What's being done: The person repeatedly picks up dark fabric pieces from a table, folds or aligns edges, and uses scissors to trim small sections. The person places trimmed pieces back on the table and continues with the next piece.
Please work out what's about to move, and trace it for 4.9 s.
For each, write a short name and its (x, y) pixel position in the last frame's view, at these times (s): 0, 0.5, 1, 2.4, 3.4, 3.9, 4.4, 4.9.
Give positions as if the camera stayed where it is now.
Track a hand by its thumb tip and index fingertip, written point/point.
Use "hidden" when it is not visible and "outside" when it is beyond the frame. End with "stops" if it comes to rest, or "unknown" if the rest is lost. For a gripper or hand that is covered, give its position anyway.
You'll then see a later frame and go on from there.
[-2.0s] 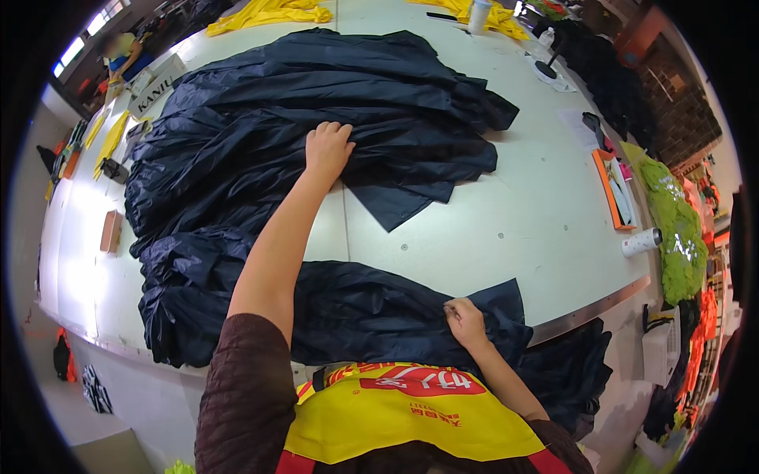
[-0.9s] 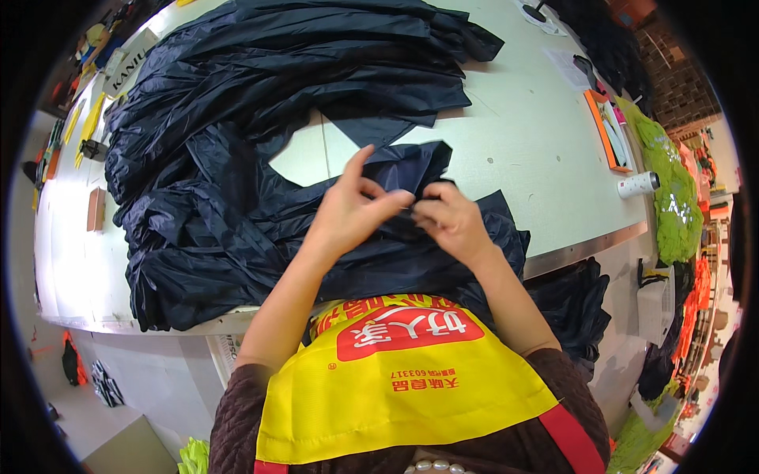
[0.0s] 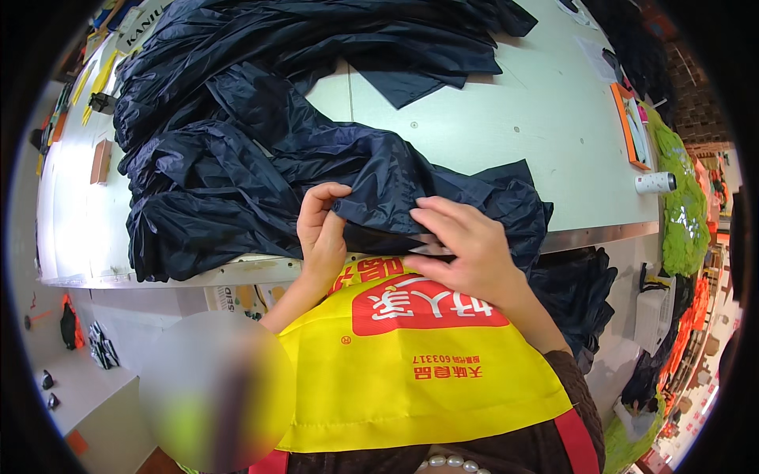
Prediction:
small thread snips: (427, 241) (471, 196) (485, 204) hidden hidden (449, 288) (521, 167) (510, 203)
dark navy trousers: (320, 148) (329, 142) (324, 144) (312, 212) (278, 169) (299, 159) (418, 154) (449, 177)
left hand: (340, 209)/(343, 191) (347, 226)/(360, 194) (407, 210)/(417, 212) (338, 198)/(312, 200) (246, 185)/(236, 191) (401, 121)/(395, 102) (397, 163)/(406, 149) (379, 149)/(399, 138)
right hand: (420, 249)/(422, 216) (448, 205)/(447, 212) (454, 208)/(451, 190) (477, 169)/(470, 161) unknown

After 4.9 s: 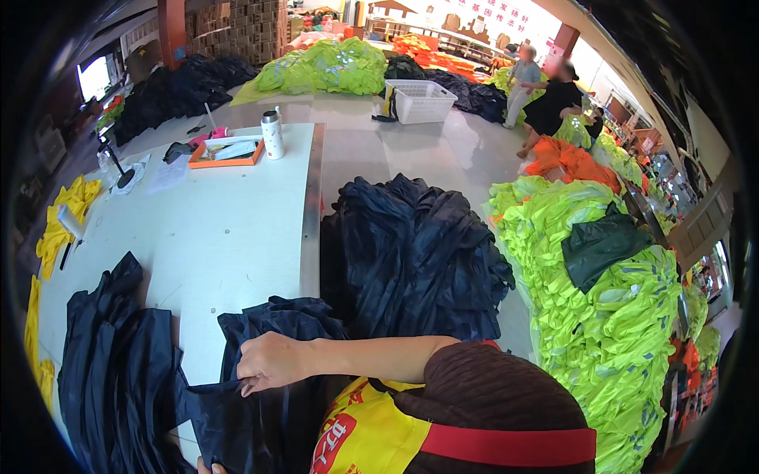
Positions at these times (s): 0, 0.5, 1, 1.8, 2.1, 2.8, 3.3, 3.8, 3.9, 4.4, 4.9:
small thread snips: (247, 383) (240, 392) (234, 394) (250, 412) (252, 410) (256, 427) (260, 440) (262, 435) (262, 435) (264, 430) (261, 427)
dark navy trousers: (231, 427) (225, 442) (221, 439) (224, 465) (221, 469) (214, 469) (216, 472) (217, 473) outside outside outside
left hand: (218, 465)/(210, 449) (200, 458)/(193, 454) (264, 441)/(247, 432) (272, 437)/(247, 434) (247, 444)/(243, 436) (241, 447)/(247, 450) (273, 448)/(269, 437) (266, 450)/(262, 437) (259, 450)/(266, 446) (258, 442)/(266, 433) (251, 433)/(255, 424)
right hand: (250, 395)/(249, 378) (249, 413)/(253, 403) (241, 419)/(245, 411) (247, 430)/(259, 426) (248, 427)/(257, 423) (276, 422)/(242, 398) (272, 441)/(268, 433) (265, 431)/(264, 420) (267, 432)/(264, 423) (270, 439)/(257, 433) (255, 424)/(248, 426)

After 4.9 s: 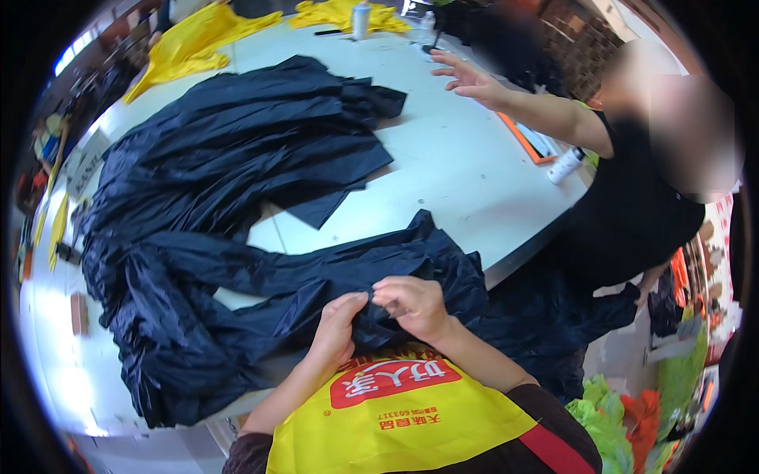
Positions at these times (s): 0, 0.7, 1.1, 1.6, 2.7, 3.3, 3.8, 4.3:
small thread snips: (387, 307) (408, 271) hidden hidden hidden hidden (363, 278) (397, 237)
dark navy trousers: (255, 320) (271, 323) (287, 294) (284, 287) (289, 303) (256, 315) (276, 311) (278, 305)
dark navy trousers: hidden hidden hidden hidden hidden (198, 238) (198, 238) (246, 210)
left hand: (360, 297)/(371, 297) (359, 285)/(370, 285) (365, 297)/(367, 292) (363, 299)/(364, 296) (388, 312)/(383, 312) (273, 259)/(259, 258) (250, 237)/(242, 232) (266, 213)/(264, 207)
right hand: (384, 299)/(382, 295) (396, 277)/(396, 267) (381, 287)/(381, 279) (380, 293)/(380, 285) (403, 307)/(400, 299) (369, 255)/(359, 242) (371, 280)/(364, 273) (390, 239)/(382, 243)

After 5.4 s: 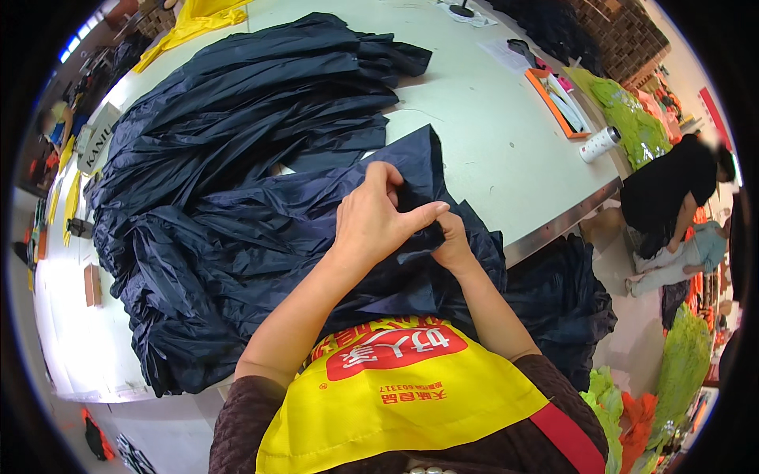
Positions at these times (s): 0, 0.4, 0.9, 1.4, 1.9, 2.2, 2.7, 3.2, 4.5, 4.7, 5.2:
small thread snips: hidden hidden (456, 231) (400, 242) (430, 194) (408, 241) (384, 251) (429, 286) (407, 243) (421, 248) hidden
dark navy trousers: (291, 213) (301, 216) (325, 211) (278, 233) (268, 238) (276, 232) (300, 221) (288, 233) (276, 235) (284, 230) (326, 229)
left hand: (427, 205)/(394, 190) (426, 228)/(401, 206) (370, 237)/(368, 233) (341, 253)/(346, 243) (356, 230)/(369, 235) (365, 234)/(375, 240) (368, 242)/(378, 246) (377, 237)/(386, 243) (372, 228)/(385, 239) (376, 233)/(390, 241) (371, 272)/(375, 269)
right hand: (416, 231)/(413, 218) (414, 254)/(412, 250) (440, 244)/(448, 216) (405, 254)/(401, 242) (408, 208)/(409, 216) (396, 245)/(393, 224) (397, 248)/(399, 244) (401, 300)/(407, 284) (410, 251)/(414, 232) (393, 255)/(399, 229) (475, 312)/(476, 306)

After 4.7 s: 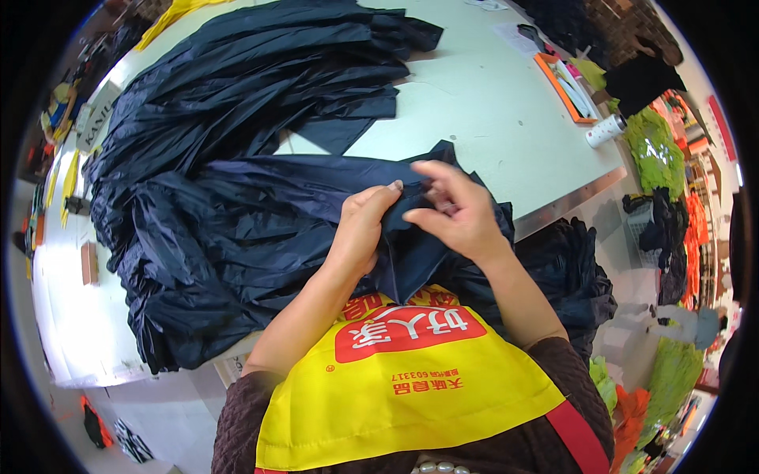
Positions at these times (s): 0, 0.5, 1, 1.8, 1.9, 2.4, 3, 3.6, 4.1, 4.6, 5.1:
small thread snips: (441, 204) hidden hidden hidden hidden (396, 210) (417, 182) (447, 139) (444, 201) (432, 194) (454, 201)
dark navy trousers: (296, 184) (349, 187) (340, 198) (305, 227) (285, 224) (267, 242) (289, 210) (296, 209) (274, 212) (265, 214) (269, 218)
left hand: (393, 189)/(407, 198) (386, 230)/(391, 227) (320, 155)/(320, 151) (290, 203)/(282, 199) (264, 200)/(252, 204) (266, 127)/(254, 117) (320, 246)/(315, 239) (434, 186)/(412, 154) (371, 204)/(366, 185) (308, 283)/(290, 241) (371, 236)/(381, 211)
right hand: (413, 210)/(419, 183) (486, 281)/(487, 276) (675, 287)/(670, 287) (379, 180)/(382, 181) (388, 185)/(392, 186) (399, 214)/(405, 214) (436, 130)/(423, 133) (439, 133)/(425, 154) (432, 202)/(434, 186) (408, 207)/(403, 206) (423, 227)/(415, 217)

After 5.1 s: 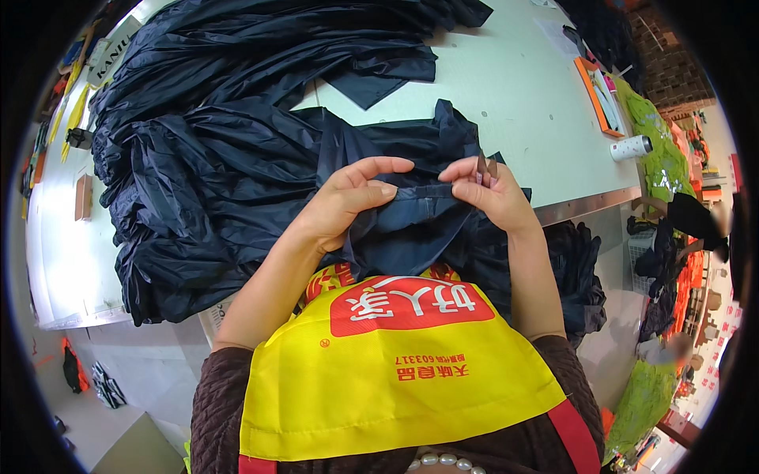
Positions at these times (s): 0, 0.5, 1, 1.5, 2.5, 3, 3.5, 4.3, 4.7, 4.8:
small thread snips: (485, 171) (454, 198) (463, 181) (462, 184) (445, 213) (413, 224) (413, 209) (482, 209) (550, 166) (562, 117)
dark navy trousers: (285, 154) (281, 154) (279, 154) (279, 153) (278, 153) (278, 149) (281, 151) (297, 150) (311, 163) (307, 169)
left hand: (394, 190)/(407, 166) (386, 204)/(411, 164) (388, 205)/(418, 178) (406, 199)/(413, 179) (405, 199)/(412, 187) (385, 179)/(388, 176) (390, 189)/(391, 183) (179, 122)/(190, 99) (320, 138)/(305, 127) (321, 149)/(306, 142)
right hand: (449, 191)/(442, 180) (422, 207)/(425, 186) (431, 189)/(437, 190) (435, 189)/(438, 192) (411, 209)/(416, 203) (417, 203)/(393, 224) (422, 195)/(404, 217) (467, 215)/(469, 204) (543, 160)/(541, 167) (535, 118)/(529, 118)

